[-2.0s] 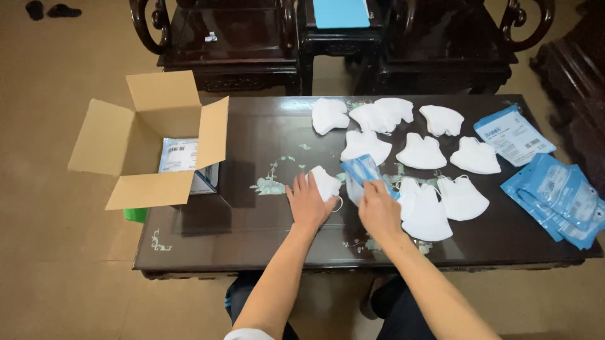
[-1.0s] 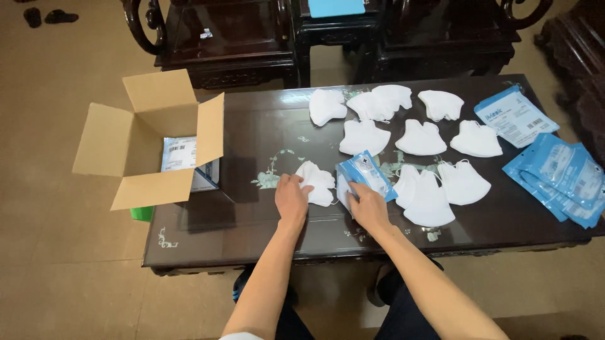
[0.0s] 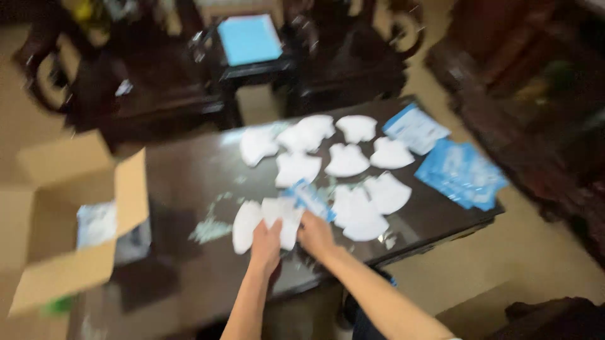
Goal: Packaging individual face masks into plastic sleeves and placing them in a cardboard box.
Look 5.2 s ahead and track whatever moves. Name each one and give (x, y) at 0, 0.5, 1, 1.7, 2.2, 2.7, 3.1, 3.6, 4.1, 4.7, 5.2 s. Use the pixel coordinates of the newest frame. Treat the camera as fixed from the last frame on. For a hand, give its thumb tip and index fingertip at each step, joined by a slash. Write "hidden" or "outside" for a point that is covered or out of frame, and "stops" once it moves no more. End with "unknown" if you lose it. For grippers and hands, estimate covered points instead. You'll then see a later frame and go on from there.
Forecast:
blue plastic mask sleeve: (309, 201) (303, 197) (292, 189) (282, 195) (286, 198) (298, 190) (303, 202) (305, 206) (305, 206) (306, 207) (303, 191)
white folded face mask: (281, 220) (285, 222) (289, 207) hidden hidden hidden hidden hidden hidden hidden hidden
white folded face mask: (247, 225) (247, 225) (247, 225) (247, 225) (247, 225) (247, 225) (247, 225) (247, 225) (254, 224) (257, 223) (248, 239)
left hand: (285, 214)/(276, 214) (274, 229)/(279, 235) (294, 215)/(295, 206) (283, 206)/(290, 198) (299, 207)/(303, 202) (316, 209)/(319, 208) (298, 218)/(298, 217) (254, 231)/(234, 221) (255, 231)/(236, 219) (253, 226)/(243, 224) (279, 214)/(264, 206)
right hand: (292, 225)/(293, 219) (304, 213)/(298, 206) (304, 209)/(300, 200) (291, 223)/(287, 214) (303, 218)/(300, 208) (313, 215)/(308, 206) (308, 224)/(304, 213) (304, 225)/(299, 216) (302, 227)/(297, 218) (300, 227)/(297, 214) (313, 207)/(307, 195)

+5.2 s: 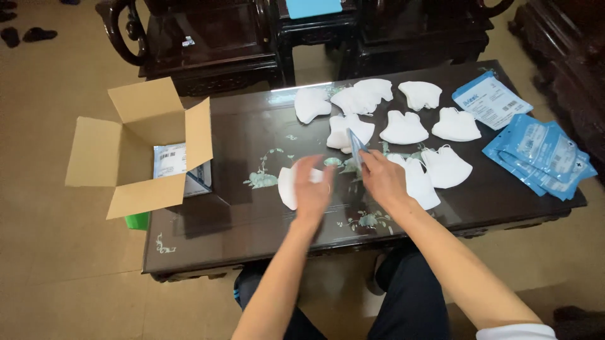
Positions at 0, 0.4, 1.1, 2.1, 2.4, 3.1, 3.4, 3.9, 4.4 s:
blue plastic mask sleeve: (356, 149) (353, 146) (355, 152) (361, 161) (359, 153) (362, 144) (350, 147) (343, 146) (349, 140)
white folded face mask: (291, 187) (291, 187) (291, 187) (296, 174) (338, 163) (361, 164) (350, 154) hidden hidden
left hand: (330, 169)/(316, 158) (360, 157)/(359, 157) (358, 166)/(363, 158) (297, 183)/(291, 182) (341, 165)/(338, 155) (366, 165)/(366, 160) (356, 158)/(362, 160) (361, 145)/(347, 144) (359, 145)/(356, 140)

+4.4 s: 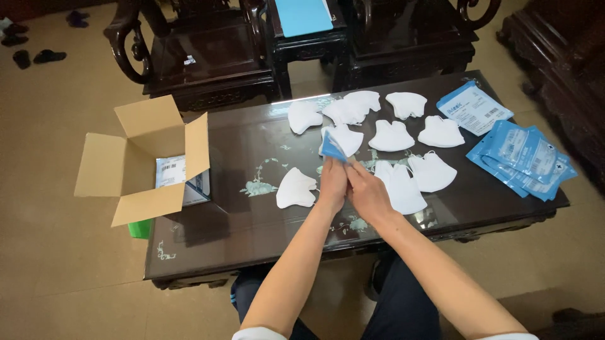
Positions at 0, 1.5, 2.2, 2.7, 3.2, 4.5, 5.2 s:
blue plastic mask sleeve: (332, 148) (344, 163) (343, 167) (340, 168) (341, 171) (330, 161) (314, 164)
white folded face mask: (296, 189) (296, 189) (296, 189) (296, 189) (296, 187) (323, 175) hidden
left hand: (340, 152)/(339, 148) (310, 172)/(309, 169) (291, 191)/(281, 186) (285, 191)/(279, 186) (286, 191)/(281, 190) (327, 184)/(325, 181) (333, 169)/(340, 167)
right hand: (348, 181)/(343, 165) (355, 180)/(351, 164) (354, 181)/(349, 167) (349, 181)/(345, 169) (344, 186)/(340, 174) (336, 189)/(334, 180) (328, 192)/(322, 181)

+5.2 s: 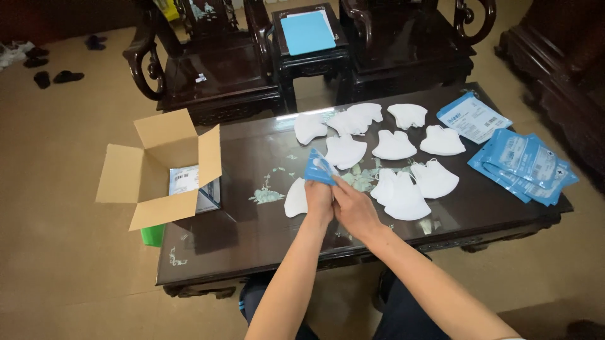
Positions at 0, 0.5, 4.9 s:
blue plastic mask sleeve: (320, 169) (331, 165) (344, 182)
left hand: (338, 173)/(345, 172) (337, 181)/(336, 184) (327, 184)/(334, 186)
right hand: (335, 195)/(328, 185) (348, 190)/(345, 179) unknown

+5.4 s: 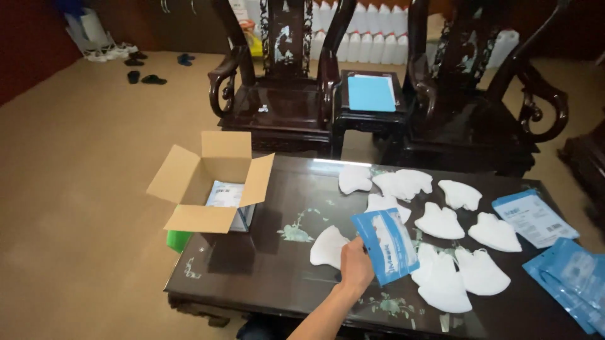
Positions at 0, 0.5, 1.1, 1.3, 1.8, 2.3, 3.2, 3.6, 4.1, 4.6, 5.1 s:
blue plastic mask sleeve: (386, 245) (390, 238) (389, 233) (393, 235) (398, 242) (401, 249) (402, 247) (401, 250) (401, 249) (402, 240) (395, 224)
white folded face mask: (328, 247) (328, 247) (328, 247) (328, 247) (328, 247) (328, 247) (340, 244) (339, 246) (342, 236) (377, 240) (374, 245)
left hand: (367, 240)/(363, 254) (375, 244)/(384, 232) (385, 244)/(385, 251) (385, 239)/(384, 240) (348, 241)/(346, 235) (333, 254)/(322, 241) (328, 248)/(321, 240) (328, 249)/(322, 244) (327, 237)/(323, 233) (373, 236)/(374, 234) (364, 241)/(366, 237)

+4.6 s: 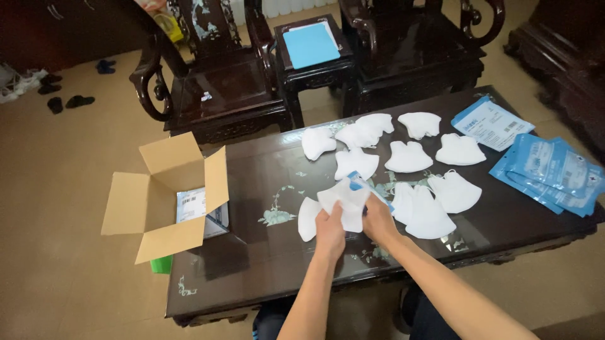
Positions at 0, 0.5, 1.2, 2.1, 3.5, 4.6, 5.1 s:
blue plastic mask sleeve: (371, 192) (359, 180) (337, 181) (345, 188) (361, 202) stops
left hand: (340, 199)/(342, 196) (334, 207)/(336, 202) (333, 195)/(334, 185) (350, 206)/(354, 202) (308, 224)/(296, 218) (315, 222)/(305, 216) (309, 220)/(306, 219)
right hand: (360, 210)/(357, 196) (360, 198)/(353, 191) (349, 213)/(338, 203) (360, 215)/(355, 205) (357, 219)/(354, 208) stops

